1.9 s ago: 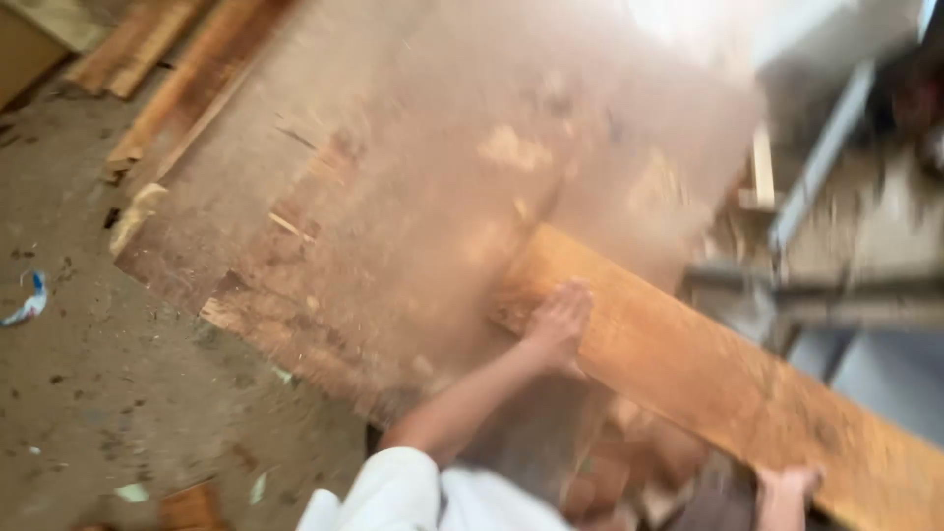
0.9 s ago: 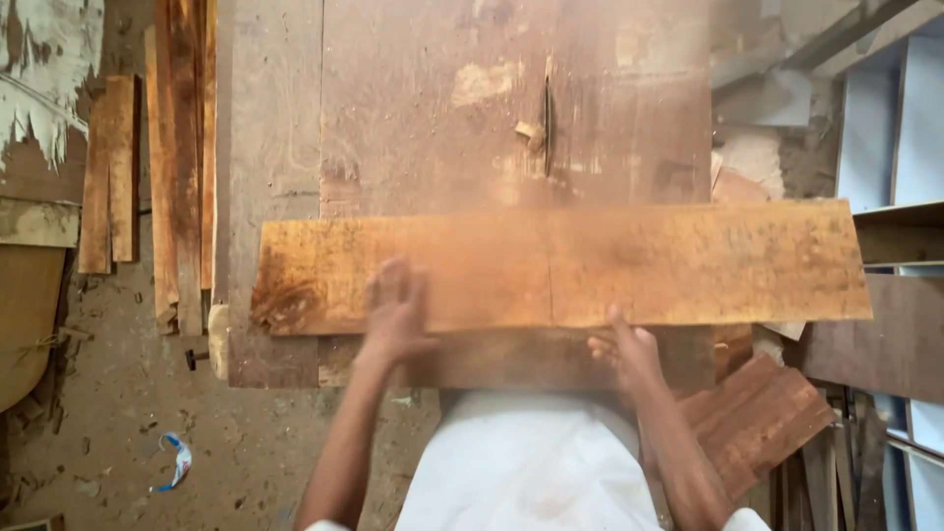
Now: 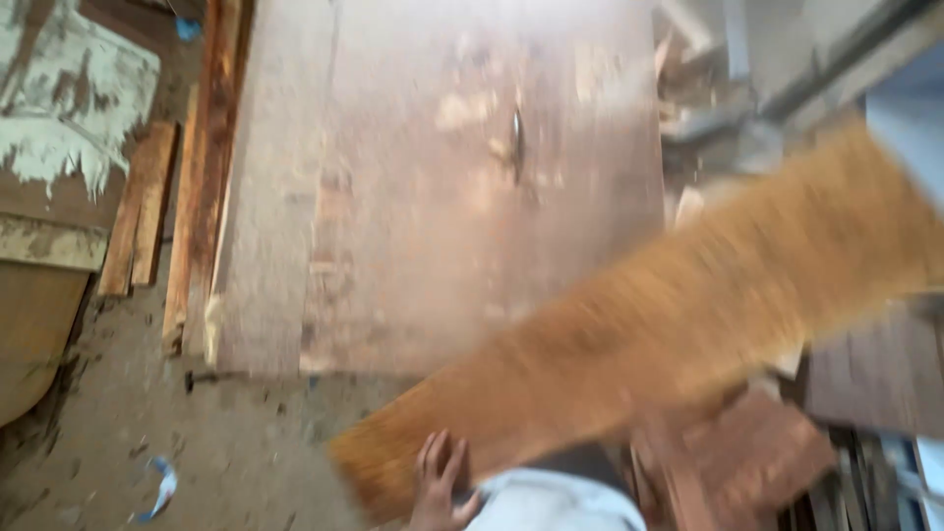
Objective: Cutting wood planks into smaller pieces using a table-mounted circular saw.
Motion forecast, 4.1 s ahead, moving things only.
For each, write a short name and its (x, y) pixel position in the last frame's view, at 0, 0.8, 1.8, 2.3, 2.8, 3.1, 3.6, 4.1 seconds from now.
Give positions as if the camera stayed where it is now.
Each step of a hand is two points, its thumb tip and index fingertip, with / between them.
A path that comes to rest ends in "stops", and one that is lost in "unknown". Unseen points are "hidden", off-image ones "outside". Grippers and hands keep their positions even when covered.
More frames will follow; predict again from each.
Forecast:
long wooden plank: (649, 336) (393, 331) (547, 335) (551, 319) (543, 309) (542, 307) (537, 301) (527, 291)
left hand: (474, 489)/(461, 441) (391, 358)/(404, 335) (499, 408)/(474, 341) (496, 386)/(472, 324) (491, 380)/(462, 317) (491, 380)/(459, 316) (485, 369)/(456, 308) (478, 359)/(450, 297)
right hand: (640, 422)/(632, 409) (371, 376)/(376, 358) (630, 382)/(632, 322) (626, 366)/(630, 297) (616, 357)/(620, 285) (614, 356)/(615, 282) (607, 344)/(611, 276) (601, 337)/(604, 270)

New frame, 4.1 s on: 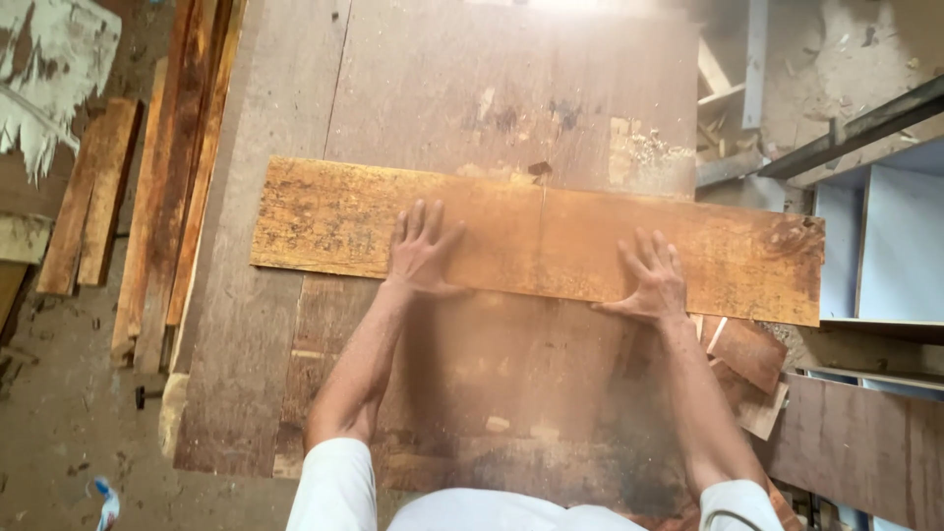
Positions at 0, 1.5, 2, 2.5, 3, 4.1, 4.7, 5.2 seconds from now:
long wooden plank: (540, 242) (519, 314) (516, 315) (515, 309) (515, 297) hidden hidden hidden
short orange wooden board: hidden hidden hidden hidden hidden (652, 290) (637, 331) (525, 358)
short dark-speckled wooden board: hidden hidden hidden hidden hidden (350, 249) (255, 272) (232, 279)
left hand: (471, 293)/(461, 224) (430, 371)/(430, 303) (433, 378)/(418, 306) (431, 370)/(414, 299) (434, 361)/(417, 286) (430, 265)/(398, 215) (278, 274)/(195, 274) (285, 315)/(250, 328)
right hand: (597, 311)/(623, 245) (598, 377)/(616, 314) (592, 385)/(615, 306) (589, 377)/(611, 296) (588, 363)/(610, 283) (586, 327)/(619, 255) (588, 335)/(627, 265) (481, 319)/(557, 294)

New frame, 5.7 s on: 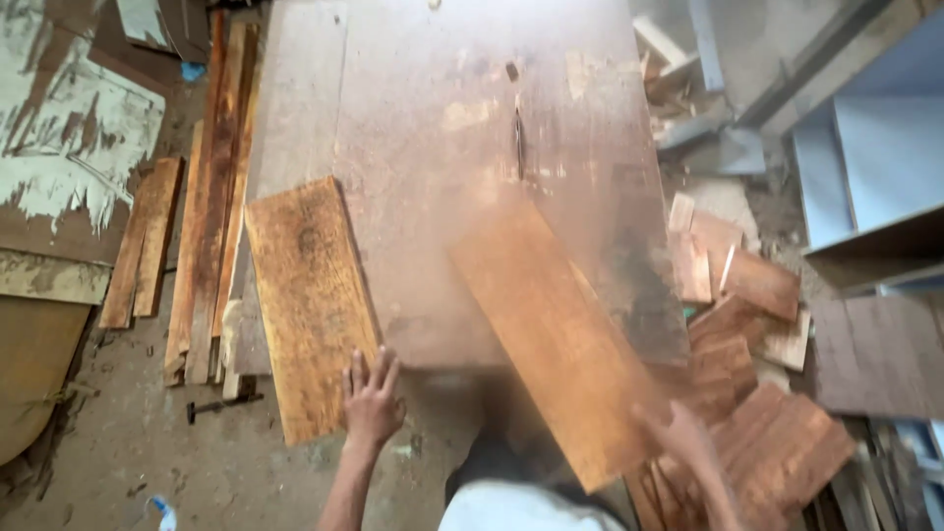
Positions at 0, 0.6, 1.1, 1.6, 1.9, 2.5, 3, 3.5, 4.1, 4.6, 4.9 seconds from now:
short orange wooden board: (558, 339) (508, 327) (505, 304) (505, 299) (507, 296) (503, 288) (498, 293) (497, 276) (498, 270) (495, 258) (502, 251)
short dark-speckled wooden board: (314, 307) (260, 425) stops
left hand: (401, 395)/(400, 353) (487, 463)/(454, 376) (483, 442)/(459, 363) (479, 435)/(457, 353) (478, 427)/(458, 349) (473, 386)/(461, 335) (485, 424)/(460, 360) (492, 411)/(463, 343) (486, 397)/(462, 331) (483, 380)/(463, 316) (487, 361)/(471, 303)
right hand: (630, 410)/(654, 399) (546, 471)/(556, 416) (552, 452)/(557, 395) (544, 441)/(552, 389) (547, 435)/(551, 383) (543, 423)/(550, 367) (557, 433)/(560, 380) (559, 411)/(560, 359) (552, 401)/(555, 347) (558, 380)/(559, 342) (555, 372)/(560, 340)

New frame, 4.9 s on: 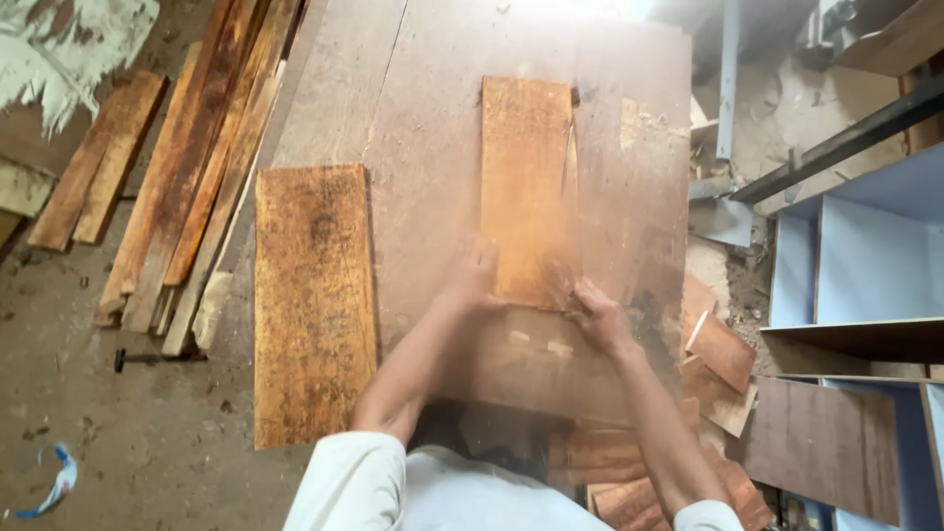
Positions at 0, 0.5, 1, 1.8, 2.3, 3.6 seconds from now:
short orange wooden board: (527, 192) (533, 175) (530, 172) (527, 160) (527, 157) (537, 123)
left hand: (505, 301)/(493, 242) (516, 291)/(498, 228) (514, 286)/(498, 222) (512, 287)/(496, 222) (515, 282)/(496, 218) (522, 248)/(505, 188)
right hand: (569, 315)/(576, 284) (584, 297)/(585, 269) (585, 290)/(583, 261) (592, 293)/(587, 262) (581, 291)/(583, 253) (592, 253)/(588, 228)

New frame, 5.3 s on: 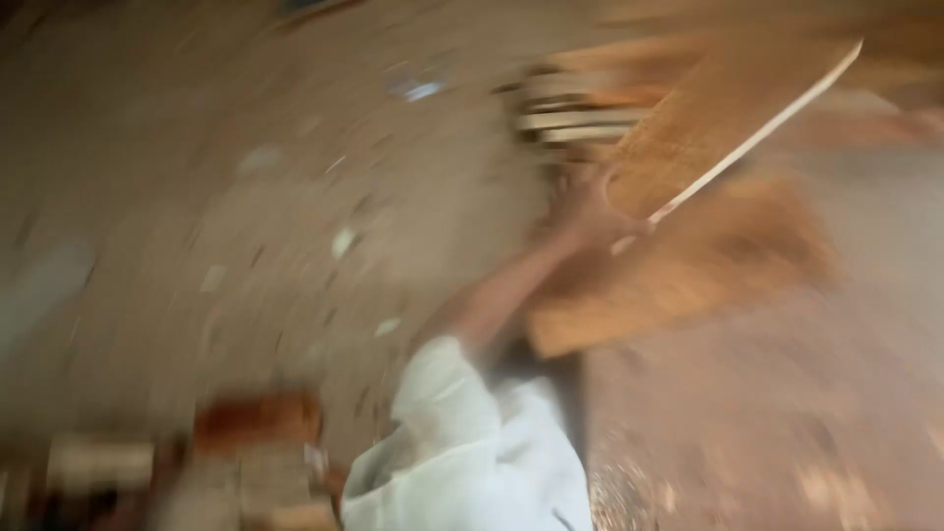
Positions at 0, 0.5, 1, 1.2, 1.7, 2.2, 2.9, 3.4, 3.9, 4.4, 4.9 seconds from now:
short orange wooden board: (726, 125) (630, 326) hidden hidden hidden hidden hidden hidden hidden hidden hidden
short dark-speckled wooden board: (679, 265) (679, 265) (436, 279) (286, 403) outside (519, 171) (516, 22) (505, 5) outside (459, 1) (487, 65)
left hand: (653, 237)/(618, 169) (641, 392)/(604, 366) (343, 366)/(319, 363) (287, 427)/(269, 438) outside (446, 204)/(390, 168) (484, 252)/(421, 181) (501, 231)/(426, 161) (471, 217)/(418, 147) (463, 208)/(404, 141) (475, 236)/(428, 184)

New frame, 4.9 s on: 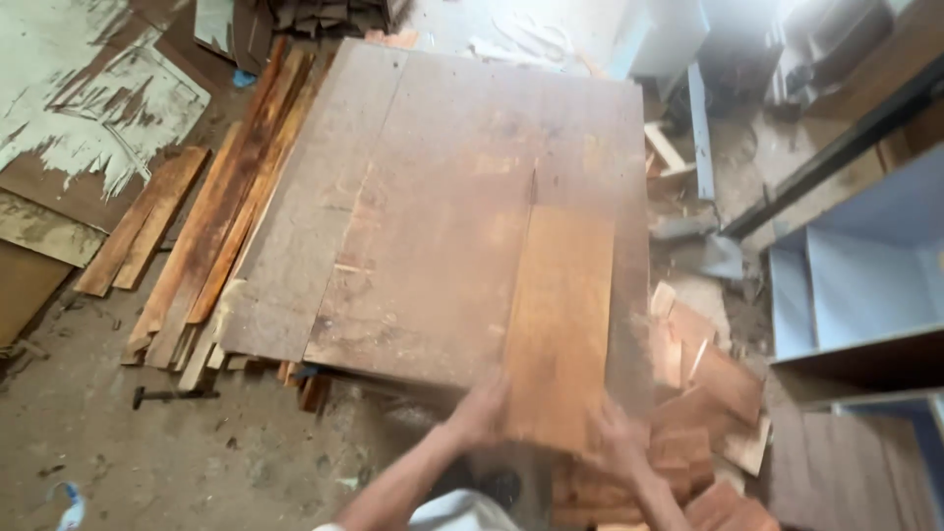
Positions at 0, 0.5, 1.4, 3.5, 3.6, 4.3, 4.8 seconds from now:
short dark-speckled wooden board: (559, 324) (558, 299) (556, 274) (568, 400) (555, 387) (534, 325) (532, 313)
left hand: (508, 424)/(506, 371) (488, 396)/(487, 337) (484, 370)/(487, 315) (579, 395)/(593, 347) (511, 457)/(516, 377) (454, 430)/(463, 385) (451, 424)/(459, 382)
right hand: (577, 437)/(582, 395) (546, 427)/(563, 380) (546, 403)/(562, 360) (575, 485)/(577, 493) (562, 467)/(571, 473) (534, 460)/(547, 412) (535, 454)/(546, 410)

